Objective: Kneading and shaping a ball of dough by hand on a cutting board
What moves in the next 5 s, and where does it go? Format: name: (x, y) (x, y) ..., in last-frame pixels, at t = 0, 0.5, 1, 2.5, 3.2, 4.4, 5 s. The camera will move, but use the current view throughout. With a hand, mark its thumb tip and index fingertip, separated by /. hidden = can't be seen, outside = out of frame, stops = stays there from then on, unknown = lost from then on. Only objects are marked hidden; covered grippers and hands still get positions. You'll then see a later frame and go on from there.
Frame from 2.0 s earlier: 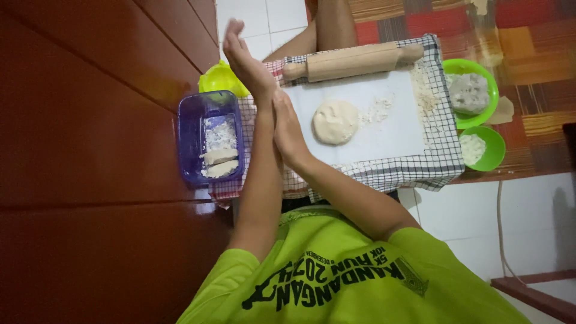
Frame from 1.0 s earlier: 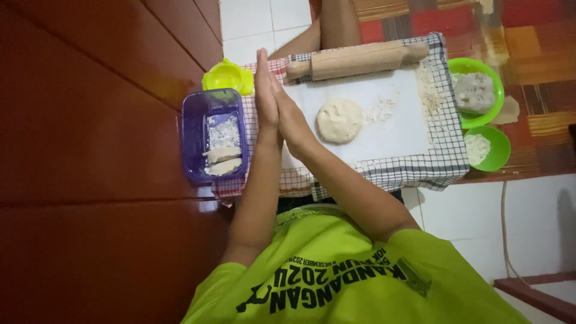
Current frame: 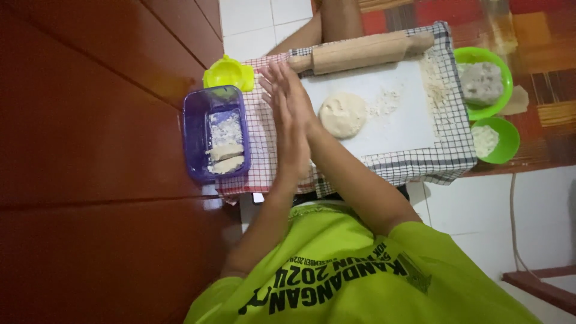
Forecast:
left hand: (293, 104)/(280, 82) (258, 64)/(268, 54) (259, 67)/(248, 46) (251, 81)/(246, 64) (269, 125)/(258, 90) (320, 164)/(299, 120) (310, 153)/(299, 117)
right hand: (285, 69)/(270, 65) (282, 87)/(267, 82) (281, 78)/(272, 63) (254, 136)/(275, 73) (248, 122)/(265, 63) (295, 69)/(291, 41) (287, 81)/(284, 48)

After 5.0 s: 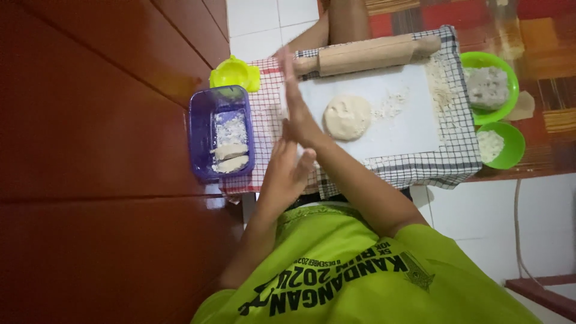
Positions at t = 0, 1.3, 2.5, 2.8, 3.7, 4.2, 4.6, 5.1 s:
left hand: (313, 153)/(302, 117) (269, 80)/(256, 64) (256, 79)/(272, 60) (224, 78)/(253, 71) (271, 100)/(244, 92) (296, 128)/(284, 99) (307, 115)/(293, 87) (269, 98)/(264, 73)
right hand: (291, 81)/(288, 47) (286, 80)/(268, 81) (277, 76)/(255, 61) (263, 105)/(247, 88) (256, 96)/(255, 63) (270, 92)/(261, 83) (293, 67)/(284, 64) (279, 82)/(272, 62)

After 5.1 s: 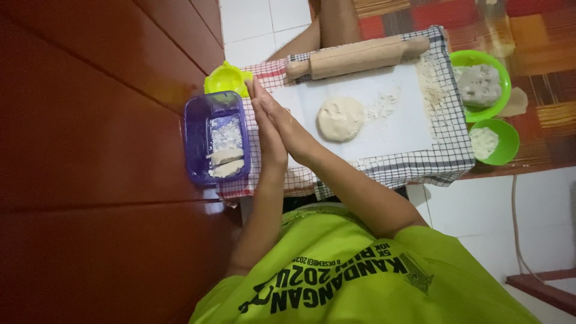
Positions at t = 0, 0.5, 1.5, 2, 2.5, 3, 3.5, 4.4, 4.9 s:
small piece of dough: hidden hidden hidden hidden hidden (280, 115) (310, 110) (355, 103) (358, 103)
left hand: (260, 105)/(255, 80) (252, 113)/(243, 84) (255, 98)/(263, 76) (288, 132)/(282, 105) (255, 102)/(239, 80) (278, 118)/(271, 90) (300, 106)/(314, 92) (307, 116)/(288, 98) (293, 108)/(292, 106)
right hand: (270, 89)/(264, 69) (265, 102)/(252, 92) (272, 94)/(262, 96) (283, 83)/(266, 66) (258, 103)/(253, 91) (277, 91)/(259, 87) (329, 124)/(341, 93) (342, 91)/(342, 89) (348, 89)/(345, 90)

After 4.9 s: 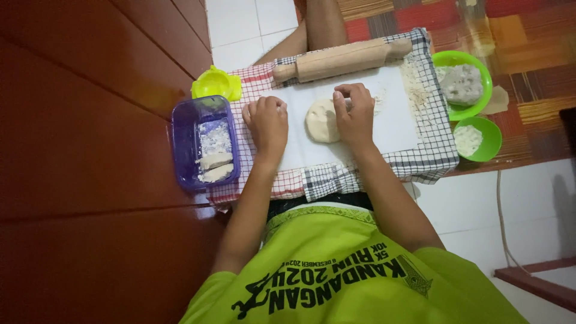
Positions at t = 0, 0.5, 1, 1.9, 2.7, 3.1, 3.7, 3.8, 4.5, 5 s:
left hand: (284, 109)/(282, 107) (267, 110)/(265, 124) (272, 113)/(267, 131) (298, 112)/(280, 96) (295, 130)/(265, 116) (294, 156)/(266, 138) (297, 177)/(270, 154) (298, 178)/(271, 156) (274, 158)/(271, 160) (269, 155)/(267, 157)

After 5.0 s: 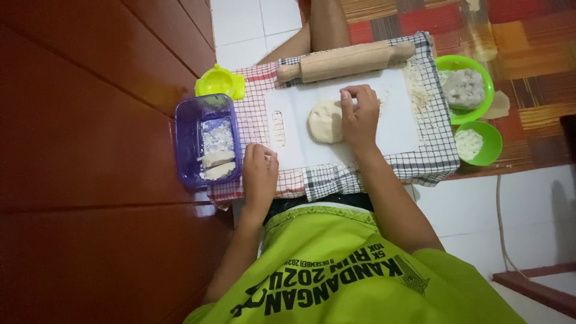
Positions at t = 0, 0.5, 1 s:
small piece of dough: (355, 103) (354, 104) (339, 109)
left hand: (272, 154)/(270, 156) (272, 149)/(270, 153) (284, 133)/(284, 127)
right hand: (346, 89)/(342, 92) (346, 90)/(342, 94) (334, 105)/(334, 97)

